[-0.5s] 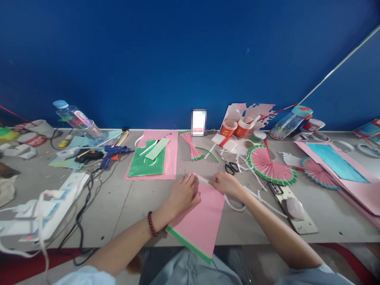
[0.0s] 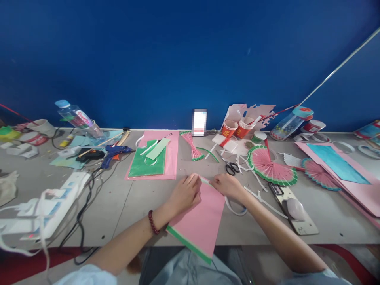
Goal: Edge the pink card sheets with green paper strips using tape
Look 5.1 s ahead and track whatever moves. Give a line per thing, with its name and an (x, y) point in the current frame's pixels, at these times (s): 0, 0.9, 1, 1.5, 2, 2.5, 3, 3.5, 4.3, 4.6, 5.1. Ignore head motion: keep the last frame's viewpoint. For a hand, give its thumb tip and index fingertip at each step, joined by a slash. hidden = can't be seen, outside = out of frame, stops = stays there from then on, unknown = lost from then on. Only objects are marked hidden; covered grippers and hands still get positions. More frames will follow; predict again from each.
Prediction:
white tape roll: (236, 204) (227, 199) (225, 198) (227, 200) (228, 202) (227, 204) (228, 203) (230, 203) (231, 206) (228, 199) (228, 199)
left hand: (199, 193)/(202, 179) (201, 192)/(197, 180) (199, 190)/(198, 179) (197, 190)/(202, 183) (198, 190)/(203, 181) (197, 190)/(203, 181) (197, 189)/(203, 180) (197, 190)/(205, 179) (195, 192)/(202, 182) (197, 192)/(204, 185) (213, 186)/(213, 182)
right hand: (211, 182)/(217, 188) (206, 179)/(208, 182) (205, 178)/(207, 180) (211, 181)/(209, 182) (215, 180)/(215, 183) (214, 181)/(220, 188) (215, 182)/(222, 188) (214, 183)/(225, 188) (223, 178)/(226, 184) (232, 172)/(231, 172) (230, 168)/(231, 165)

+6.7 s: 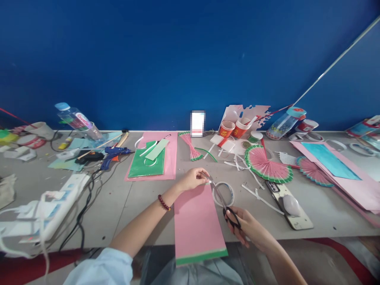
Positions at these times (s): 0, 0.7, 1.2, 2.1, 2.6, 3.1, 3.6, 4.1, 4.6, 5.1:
black-handled scissors: (226, 209) (222, 208) (222, 206) (220, 207) stops
right hand: (224, 211)/(227, 221) (218, 208)/(221, 216) (217, 208)/(223, 216) (215, 207)/(220, 215) stops

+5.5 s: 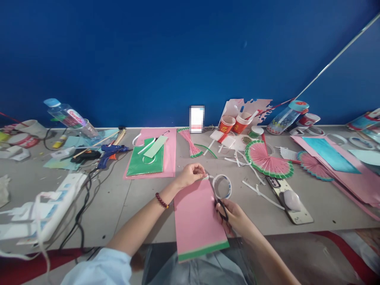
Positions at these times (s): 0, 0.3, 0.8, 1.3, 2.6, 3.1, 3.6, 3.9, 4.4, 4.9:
right hand: (215, 202)/(218, 211) (215, 202)/(218, 212) (214, 202)/(218, 211) (214, 202)/(217, 212) (214, 203)/(216, 213) (214, 202)/(216, 212) (218, 202)/(218, 212) (217, 201)/(219, 213) (222, 200)/(222, 212) (225, 201)/(227, 214)

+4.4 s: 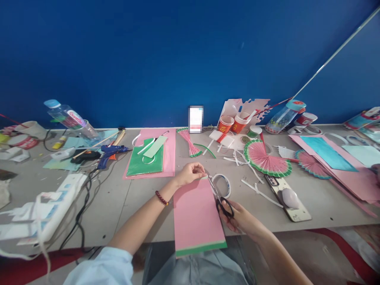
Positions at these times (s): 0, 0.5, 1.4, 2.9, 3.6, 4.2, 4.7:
pink card sheet with green edge: (197, 215) (195, 215) (192, 214) (187, 216) (186, 217) (194, 225) (198, 224)
black-handled scissors: (221, 201) (224, 202) (229, 169) (225, 167) stops
left hand: (208, 176)/(203, 173) (209, 177)/(203, 174) (207, 177)/(206, 172) (203, 179)/(206, 176) (204, 180)/(204, 177) (210, 184)/(210, 177) (210, 183)/(205, 186)
right hand: (221, 199)/(222, 211) (225, 200)/(227, 213) (230, 172)/(232, 171) (222, 190)/(221, 192) (216, 184)/(218, 190) (214, 183)/(226, 188) (214, 179)/(216, 185)

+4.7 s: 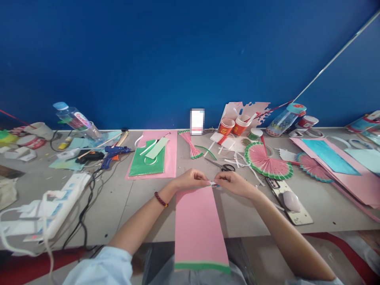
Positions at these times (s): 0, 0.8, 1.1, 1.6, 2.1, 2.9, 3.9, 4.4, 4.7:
pink card sheet with green edge: (198, 225) (191, 232) (190, 232) (185, 232) (200, 218) (206, 213) (214, 185) (217, 197) (220, 202)
white tape roll: (221, 184) (221, 187) (222, 187) (226, 185) (239, 158) (229, 151) stops
left hand: (211, 184)/(206, 187) (212, 193)/(207, 195) (214, 195)/(209, 196) (210, 193)/(206, 196) (208, 179)/(207, 181) (206, 173)/(207, 175) (197, 162)/(195, 169) (203, 167)/(202, 174) (206, 171)/(204, 179)
right hand: (215, 180)/(216, 186) (213, 189)/(214, 194) (214, 190)/(215, 194) (224, 179)/(226, 184) (232, 155)/(231, 157) (216, 158)/(216, 160) (226, 157)/(228, 159) (210, 168)/(205, 167) (208, 169)/(203, 169)

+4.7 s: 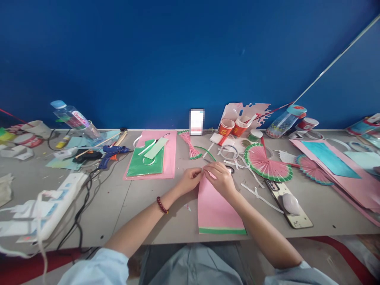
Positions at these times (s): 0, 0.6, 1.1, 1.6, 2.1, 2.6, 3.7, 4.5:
pink card sheet with green edge: (218, 204) (219, 206) (217, 205) (218, 202) (220, 194) (216, 202) (204, 207) (204, 207)
green paper strip: (206, 150) (206, 150) (206, 150) (206, 150) (206, 150) (206, 150) (208, 148) (200, 168)
left hand: (205, 173)/(203, 180) (204, 174)/(198, 182) (202, 174)/(198, 181) (202, 174)/(196, 181) (198, 171)/(196, 177) (194, 176)/(193, 182) (189, 171)/(184, 166) (187, 167)/(188, 166)
right hand: (207, 171)/(202, 170) (207, 171)/(203, 172) (206, 171)/(201, 172) (214, 166)/(212, 166) (272, 148)/(271, 152) (242, 151)/(240, 150) (216, 156)/(214, 156) (215, 169)/(212, 170)

